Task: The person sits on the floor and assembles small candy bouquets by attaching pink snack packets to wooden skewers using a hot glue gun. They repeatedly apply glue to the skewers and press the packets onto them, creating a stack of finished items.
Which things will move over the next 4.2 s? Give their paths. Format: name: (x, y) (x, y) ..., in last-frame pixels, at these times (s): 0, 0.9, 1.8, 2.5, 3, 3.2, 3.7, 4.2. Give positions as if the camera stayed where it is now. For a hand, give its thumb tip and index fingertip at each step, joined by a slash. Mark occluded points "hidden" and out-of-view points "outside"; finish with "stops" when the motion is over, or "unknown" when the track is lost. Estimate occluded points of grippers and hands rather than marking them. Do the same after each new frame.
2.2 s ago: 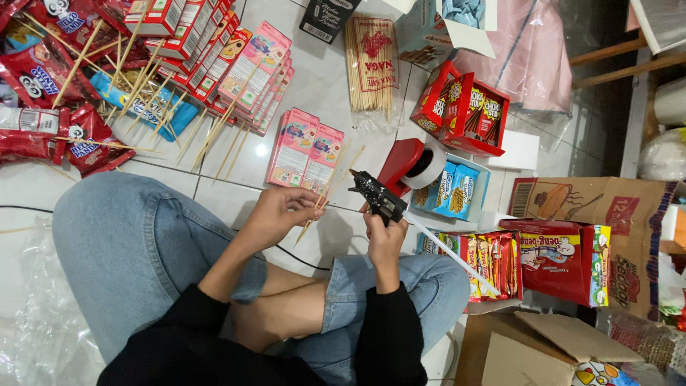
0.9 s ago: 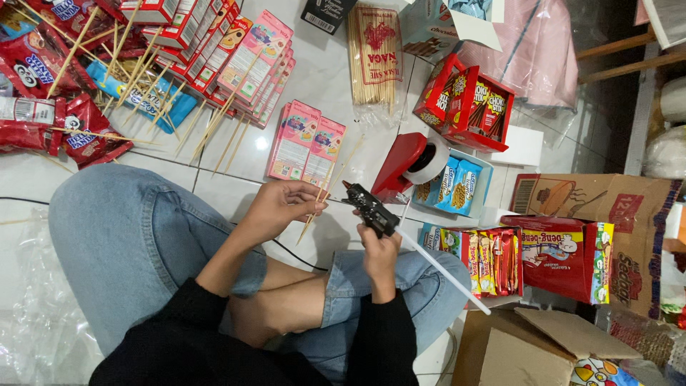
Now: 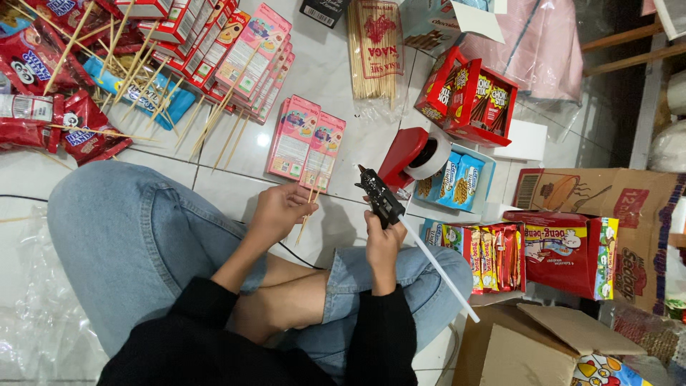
black hot glue gun: (381, 196) (380, 197) (375, 191) (385, 188) (380, 191) (375, 197) (367, 202) (359, 206)
wooden skewer: (307, 198) (304, 197) (318, 203) (325, 201) (324, 201) (323, 199) stops
left hand: (313, 209)/(311, 199) (309, 209)/(305, 201) (316, 218)/(316, 207) (319, 223)/(320, 211) (319, 220)/(320, 208) stops
right hand: (364, 211)/(360, 224) (366, 209)/(362, 204) (357, 203)/(355, 219) (366, 206)/(361, 212) (363, 210)/(359, 215) (361, 214)/(355, 223) (357, 220)/(353, 221) (353, 223)/(349, 227)

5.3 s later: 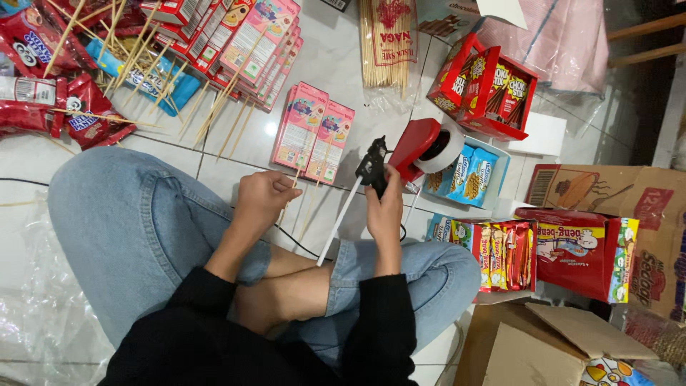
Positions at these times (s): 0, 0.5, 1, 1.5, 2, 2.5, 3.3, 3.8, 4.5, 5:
black hot glue gun: (374, 167) (359, 163) (354, 164) (355, 161) (360, 168) (360, 168) (360, 168) (360, 168) (360, 168) hidden
pink snack box: (330, 140) (330, 140) (330, 140) (330, 140) (331, 139) (347, 146) (323, 154) (323, 155) (331, 169) (340, 191)
wooden skewer: (316, 186) (316, 186) (316, 186) (316, 186) (318, 187) (341, 204) (313, 220) (313, 221) (308, 238) (298, 258)
wooden skewer: (296, 178) (293, 175) (291, 175) (291, 176) (292, 174) (279, 176) stops
left hand: (297, 192)/(292, 187) (292, 186)/(287, 181) (289, 188)/(285, 184) (289, 188)/(285, 184) (296, 186)/(282, 180) (304, 163)/(291, 136) (305, 154)/(312, 136) (307, 156)/(313, 139) (314, 164)/(321, 150) (326, 196)/(340, 169)
right hand: (368, 186)/(382, 163) (368, 186)/(372, 163) (363, 188)/(368, 164) (361, 185)/(369, 161) (307, 175)/(353, 153) (324, 183)/(367, 164) (421, 170)/(412, 176) (410, 199)/(400, 201) (376, 194)/(372, 188) (338, 199)/(332, 190)

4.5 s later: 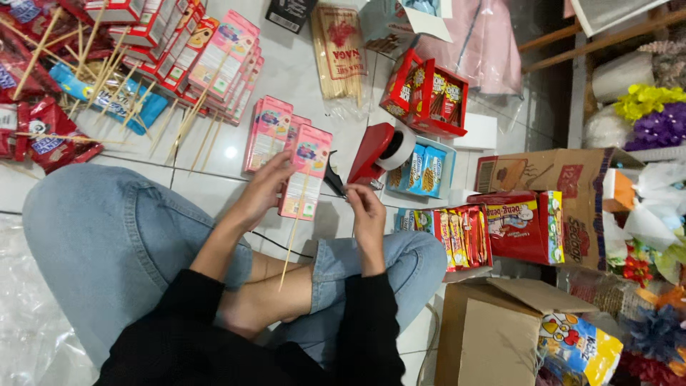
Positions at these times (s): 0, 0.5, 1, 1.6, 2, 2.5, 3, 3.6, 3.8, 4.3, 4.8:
pink snack box: (305, 172) (317, 187) (315, 187) (314, 185) (310, 183) (312, 171) (314, 170) (314, 174) (313, 175) (314, 176) (309, 177)
wooden skewer: (294, 231) (290, 245) (291, 245) (291, 236) (291, 234) (296, 218) (300, 220) (306, 224) (303, 225) stops
left hand: (291, 165)/(295, 154) (305, 192)/(314, 169) (314, 203)/(316, 167) (314, 190)/(314, 167) (310, 182)/(311, 165) (307, 179)/(300, 158) (309, 179)/(303, 157) (309, 186)/(305, 158) (307, 183)/(306, 160) (306, 183)/(303, 166) (303, 176)/(302, 157)
right hand: (349, 189)/(345, 184) (318, 191)/(312, 182) (316, 190)/(312, 176) (314, 189)/(328, 142) (310, 188)/(335, 140) (312, 182)/(344, 157) (322, 179)/(346, 170) (317, 186)/(341, 183) (317, 187)/(342, 185) (319, 177)/(342, 176) (318, 186)/(337, 178)

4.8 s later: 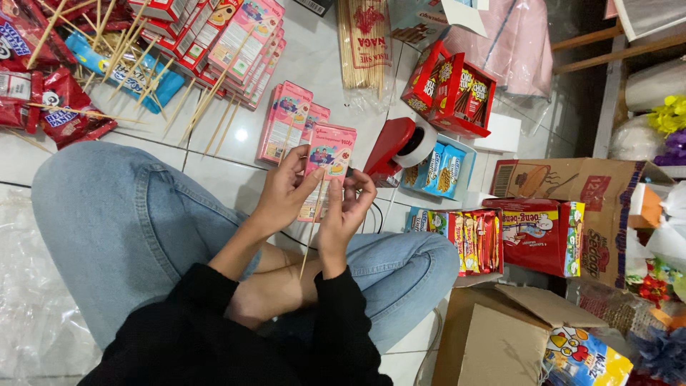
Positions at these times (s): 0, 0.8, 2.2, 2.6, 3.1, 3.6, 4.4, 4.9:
pink snack box: (326, 172) (326, 170) (317, 156) (318, 157) (325, 166) (332, 176) (332, 165) (334, 162)
wooden skewer: (314, 224) (312, 226) (319, 213) (319, 216) (322, 225) (322, 239) (325, 226) (326, 223)
left hand: (321, 171)/(321, 150) (307, 164)/(314, 144) (310, 175)/(301, 133) (310, 177)/(302, 134) (315, 183)/(311, 145) (322, 197)/(325, 152) (320, 221)/(317, 143) (325, 210)/(317, 139)
right hand: (335, 182)/(356, 174) (396, 197)/(396, 207) (385, 190)/(382, 192) (385, 191)/(384, 196) (364, 197)/(368, 197) (330, 215)/(330, 211) (325, 211)/(343, 182) (334, 209)/(353, 194)

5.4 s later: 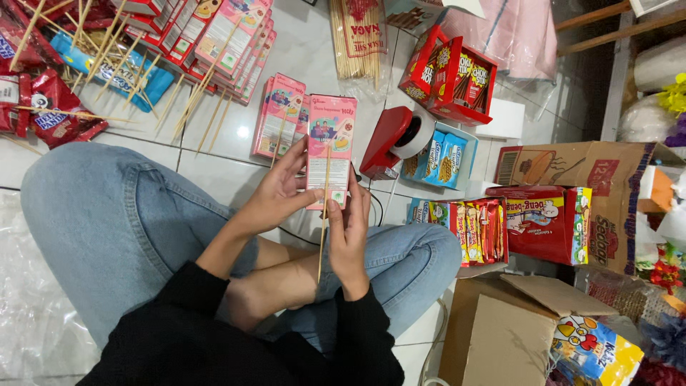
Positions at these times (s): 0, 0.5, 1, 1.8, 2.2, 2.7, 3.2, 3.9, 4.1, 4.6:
pink snack box: (329, 152) (325, 149) (310, 135) (227, 13) stops
pink snack box: (280, 115) (280, 115) (280, 115) (280, 115) (277, 117) (299, 139) (304, 147) (305, 151) stops
wooden skewer: (324, 213) (324, 213) (303, 200) (210, 71) stops
wooden skewer: (272, 163) (272, 163) (272, 163) (272, 163) (258, 183) (292, 201) (304, 213) stops
left hand: (321, 196)/(309, 133) (318, 195)/(309, 132) (300, 159)/(290, 121) (177, 113)/(138, 77) (228, 125)/(209, 96) (276, 129)/(264, 115) (282, 137)/(296, 133) stops
right hand: (336, 200)/(355, 169) (352, 194)/(352, 169) (316, 179)/(331, 154) (232, 67)/(257, 59) (258, 144)/(303, 136) (269, 182)/(308, 151) (408, 159)/(401, 167) (386, 178)/(382, 184) (385, 179)/(382, 184) (392, 180)/(388, 180)

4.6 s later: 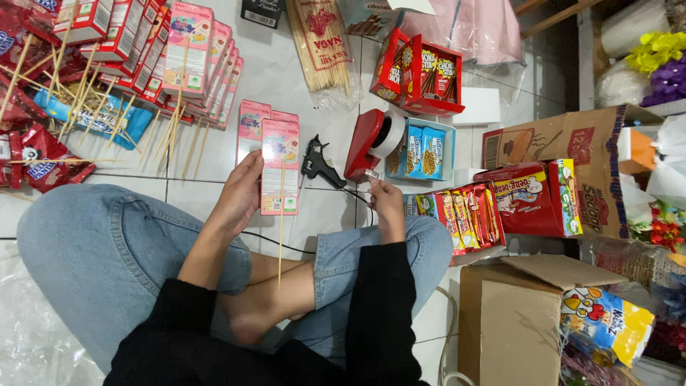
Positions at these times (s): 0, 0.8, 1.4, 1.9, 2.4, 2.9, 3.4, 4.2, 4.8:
pink snack box: (280, 167) (279, 168) (299, 191) (307, 203) (307, 202) (308, 197) (300, 180) stops
wooden skewer: (281, 223) (279, 226) (281, 248) (277, 258) (282, 259) (289, 247) (291, 232) (288, 233) (294, 237)
left hand: (257, 158)/(270, 151) (257, 157)/(271, 152) (286, 177)/(298, 171) (299, 202)/(311, 185) (305, 217)/(310, 183) (314, 212)/(313, 177) (304, 190)/(296, 161) (296, 185)/(293, 159) (301, 189)/(294, 159)
right hand: (374, 182)/(370, 182) (365, 197)/(370, 199) (331, 196)/(324, 189) (317, 199)/(309, 194) (311, 203)/(304, 193) (314, 201)/(342, 149) (306, 191)/(353, 158) (309, 184)/(321, 166) (340, 178)/(342, 166)

